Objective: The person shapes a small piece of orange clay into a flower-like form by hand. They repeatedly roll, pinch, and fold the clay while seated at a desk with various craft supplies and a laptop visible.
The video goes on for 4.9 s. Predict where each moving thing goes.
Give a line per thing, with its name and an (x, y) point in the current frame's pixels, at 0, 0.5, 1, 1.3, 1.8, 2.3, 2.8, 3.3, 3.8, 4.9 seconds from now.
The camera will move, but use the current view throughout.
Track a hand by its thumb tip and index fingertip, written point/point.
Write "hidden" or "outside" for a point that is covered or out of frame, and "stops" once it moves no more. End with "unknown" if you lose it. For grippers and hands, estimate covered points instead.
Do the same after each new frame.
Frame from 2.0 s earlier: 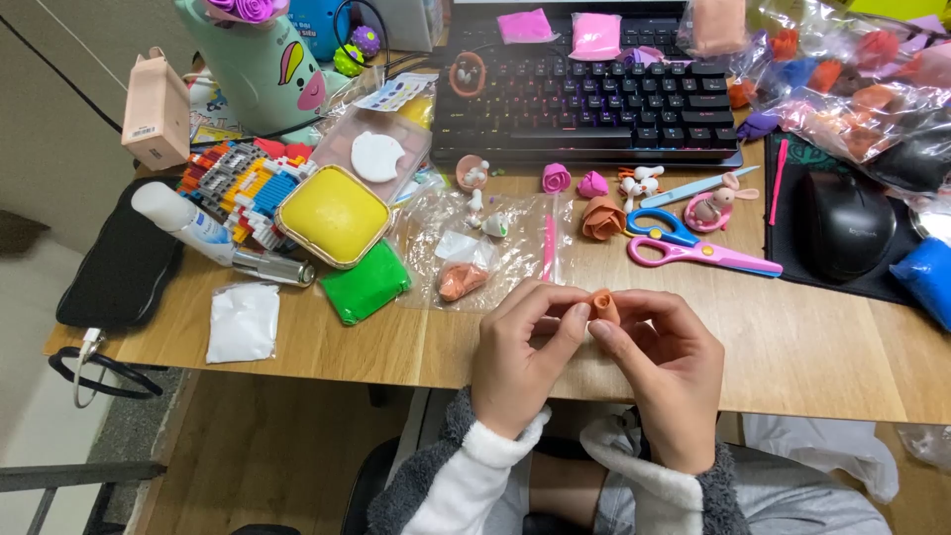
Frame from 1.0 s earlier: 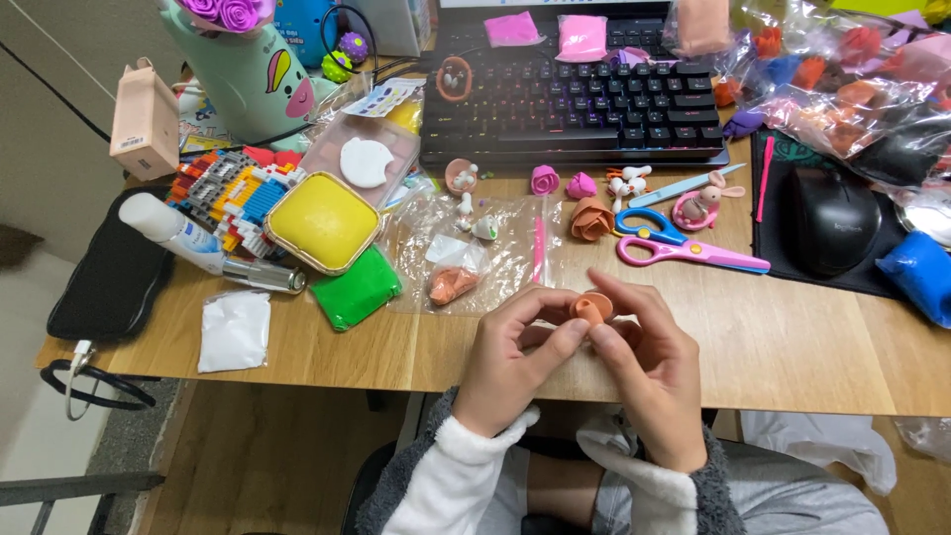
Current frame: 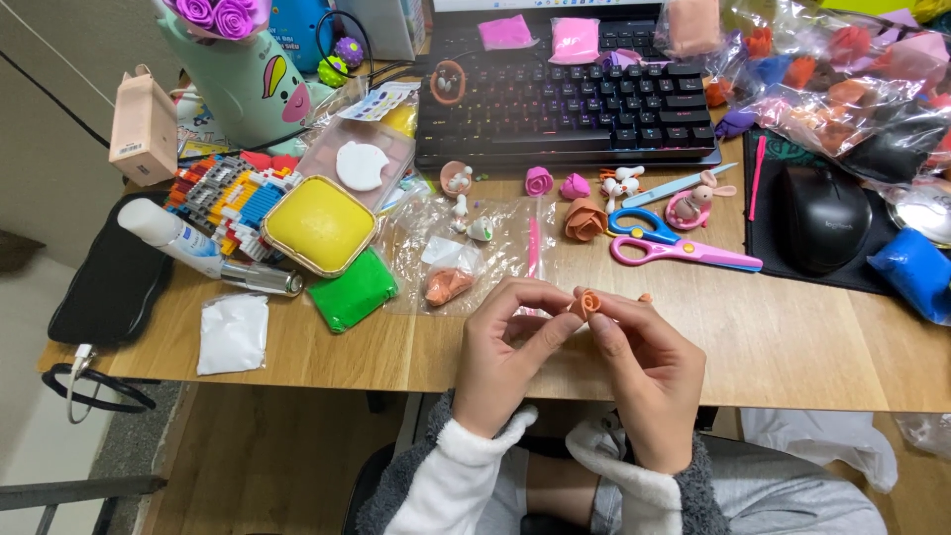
orange clay rosebud: (588, 303) (595, 315) (596, 320) (615, 322) (636, 313) (604, 303) (590, 307) stops
small clear bag of orange clay: (447, 284) (447, 284) (447, 284) (447, 284) (447, 284) (458, 280) (479, 295) (552, 358) (555, 368) (524, 397)
left hand: (579, 316)/(571, 307) (583, 332)/(591, 315) (584, 333)/(595, 326) (593, 340)/(601, 315) (578, 327)/(591, 294) (478, 285)/(454, 245) (500, 310)/(482, 265) (560, 385)/(547, 344) (544, 385)/(545, 369) (482, 373)/(501, 373)
right hand: (595, 318)/(586, 301) (587, 331)/(589, 291) (590, 334)/(595, 284) (610, 323)/(595, 306) (617, 314)/(620, 303) (597, 316)/(619, 256) (579, 322)/(605, 288) (572, 373)/(581, 356) (600, 400)/(607, 395) (613, 406)/(555, 398)

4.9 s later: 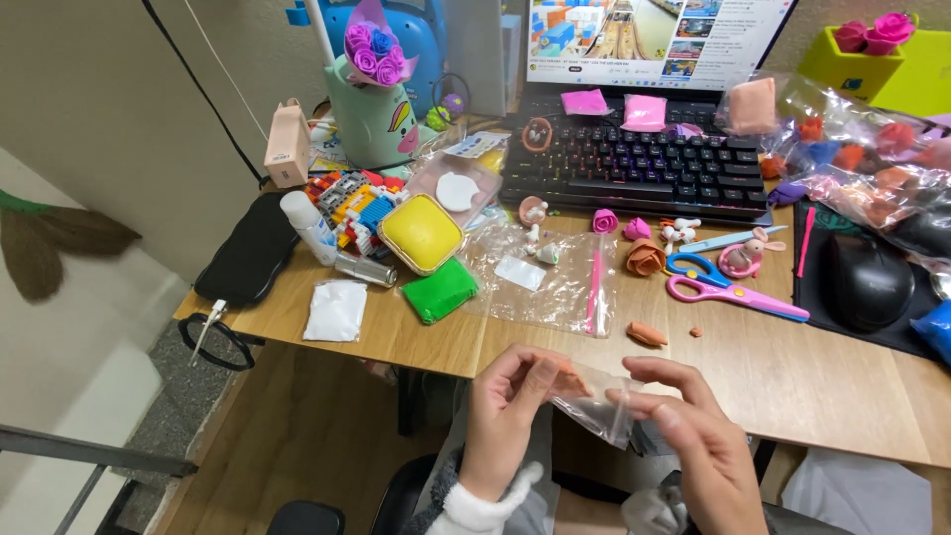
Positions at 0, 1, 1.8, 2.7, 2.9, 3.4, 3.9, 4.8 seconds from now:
small clear bag of orange clay: (582, 392) (574, 361) (518, 283) (497, 308) stops
left hand: (552, 361)/(565, 368) (572, 368)/(573, 345) (510, 288)/(512, 266) (635, 358)/(643, 340) (630, 354)/(636, 337) (627, 364)/(629, 345) (567, 312)/(584, 301) (456, 347)/(472, 348)
right hand: (663, 408)/(609, 400) (589, 379)/(586, 370) (616, 350)/(626, 309) (655, 332)/(655, 310) (641, 342)/(653, 319) (645, 357)/(638, 348) (574, 395)/(567, 387) (531, 304)/(547, 294)

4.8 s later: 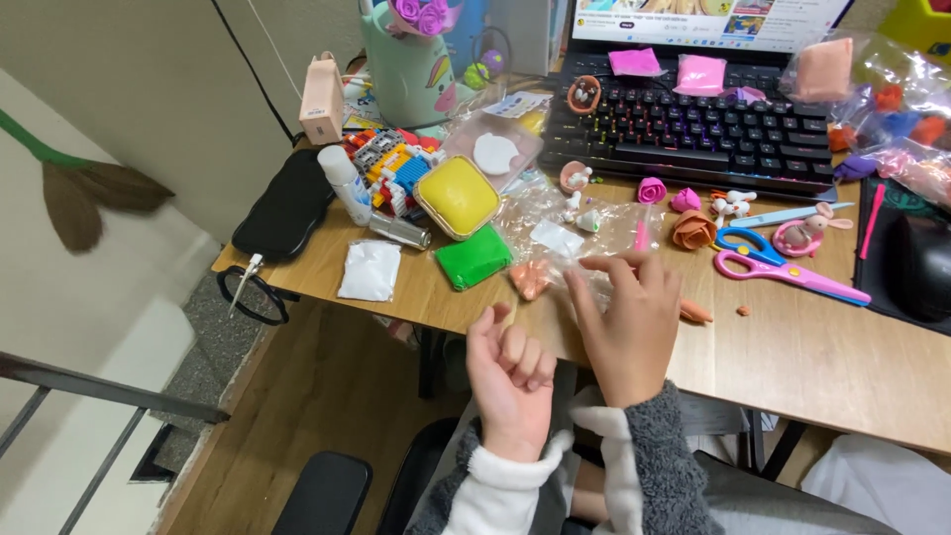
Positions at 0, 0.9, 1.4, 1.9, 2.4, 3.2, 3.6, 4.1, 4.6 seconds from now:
small clear bag of orange clay: (530, 276) (587, 342) (585, 333) (523, 258) (535, 264) stops
small piece of orange clay: hidden hidden hidden hidden (619, 362) (623, 380) (630, 388) (666, 396) (695, 410)
left hand: (491, 312)/(507, 314) (583, 335)/(597, 345) (592, 329)/(603, 334) (548, 245)/(501, 215) (598, 331)/(626, 298) (551, 337)/(605, 281) (559, 352)/(620, 282) (531, 337)/(623, 280) (512, 335)/(619, 288)
right hand: (571, 272)/(587, 263) (622, 360)/(617, 337) (608, 346)/(613, 337) (656, 327)/(643, 316) (661, 341)/(658, 320) (624, 390)/(628, 365) (629, 394)/(634, 388) (671, 399)/(662, 394) (705, 410)/(686, 417)

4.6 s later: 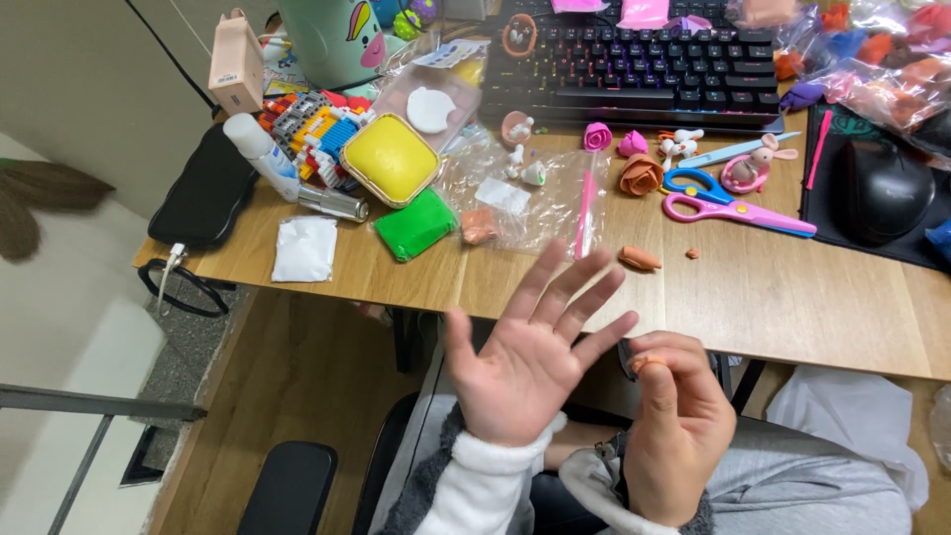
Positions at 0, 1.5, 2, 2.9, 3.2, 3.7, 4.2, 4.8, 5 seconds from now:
small piece of orange clay: (645, 361) (612, 339) (610, 353) (560, 372) (581, 372) hidden hidden hidden hidden
left hand: (449, 305)/(561, 243) (613, 338)/(619, 342) (607, 350)/(595, 374) (556, 299)/(564, 284) (577, 293)/(570, 271) (482, 307)/(542, 191) (509, 324)/(574, 180) (565, 300)/(629, 198) (702, 325)/(753, 203)
right hand: (654, 361)/(637, 370) (631, 362)/(631, 326) (621, 360)/(611, 328) (571, 382)/(564, 350) (599, 396)/(642, 308) (568, 407)/(569, 377) (577, 378)/(662, 248) (631, 382)/(691, 227) (660, 356)/(715, 202)

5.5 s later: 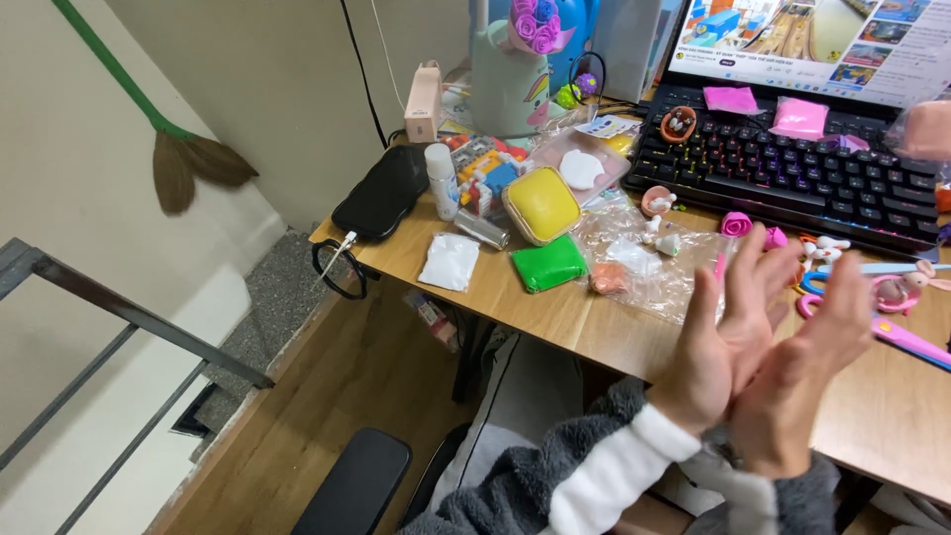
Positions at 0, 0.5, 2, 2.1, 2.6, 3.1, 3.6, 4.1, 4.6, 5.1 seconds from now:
small piece of orange clay: hidden hidden hidden hidden (703, 379) (704, 396) (715, 397) (725, 408) (732, 405) (755, 410)
left hand: (689, 271)/(765, 224) (674, 277)/(745, 233) (765, 432)/(808, 394) (768, 434)/(799, 395) (700, 359)/(715, 324) (709, 378)/(720, 323) (728, 387)/(723, 321) (736, 400)/(720, 316) (713, 381)/(725, 329) (750, 415)/(753, 416)
right hand: (809, 363)/(870, 255) (749, 390)/(815, 273) outside outside (714, 391)/(744, 363) (756, 426)/(758, 386) (711, 412)/(720, 384) (731, 427)/(726, 383) (733, 416)/(728, 403) (756, 428)/(749, 408)

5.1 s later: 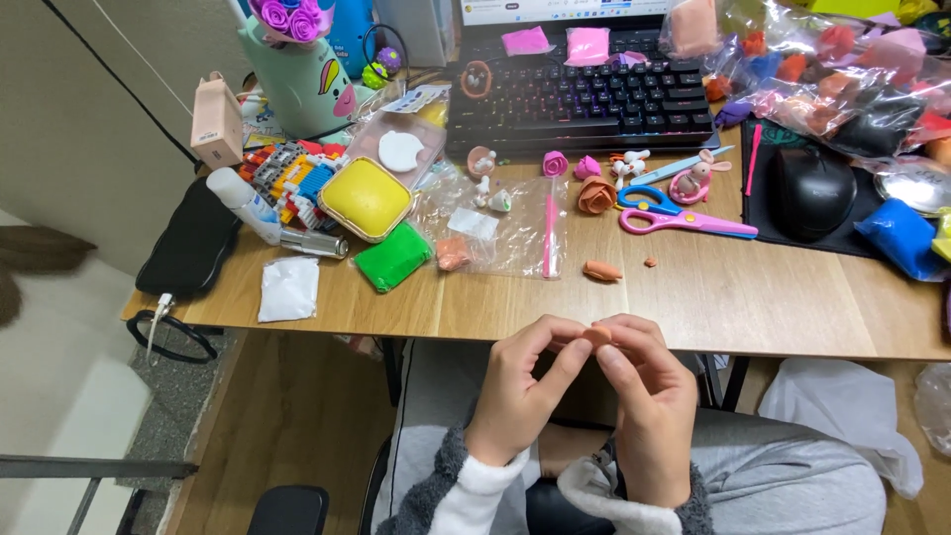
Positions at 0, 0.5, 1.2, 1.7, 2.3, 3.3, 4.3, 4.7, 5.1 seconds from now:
small piece of orange clay: (596, 336) (603, 350) (599, 346) (598, 350) (612, 351) (610, 357) (616, 352) (601, 358) (612, 364)
left hand: (586, 345)/(594, 343) (594, 359)/(606, 359) (598, 357)/(607, 359) (604, 362)/(609, 361) (607, 362)/(612, 368) (605, 360)/(605, 371) (609, 364)/(617, 366) (611, 365)/(607, 378) (615, 369)/(623, 378)
right hand: (603, 351)/(596, 334) (603, 353)/(590, 339) (609, 352)/(606, 345) (607, 352)/(596, 340) (619, 355)/(616, 350) (605, 361)/(607, 338) (617, 360)/(616, 354) (606, 360)/(605, 346) (600, 372)/(608, 332)

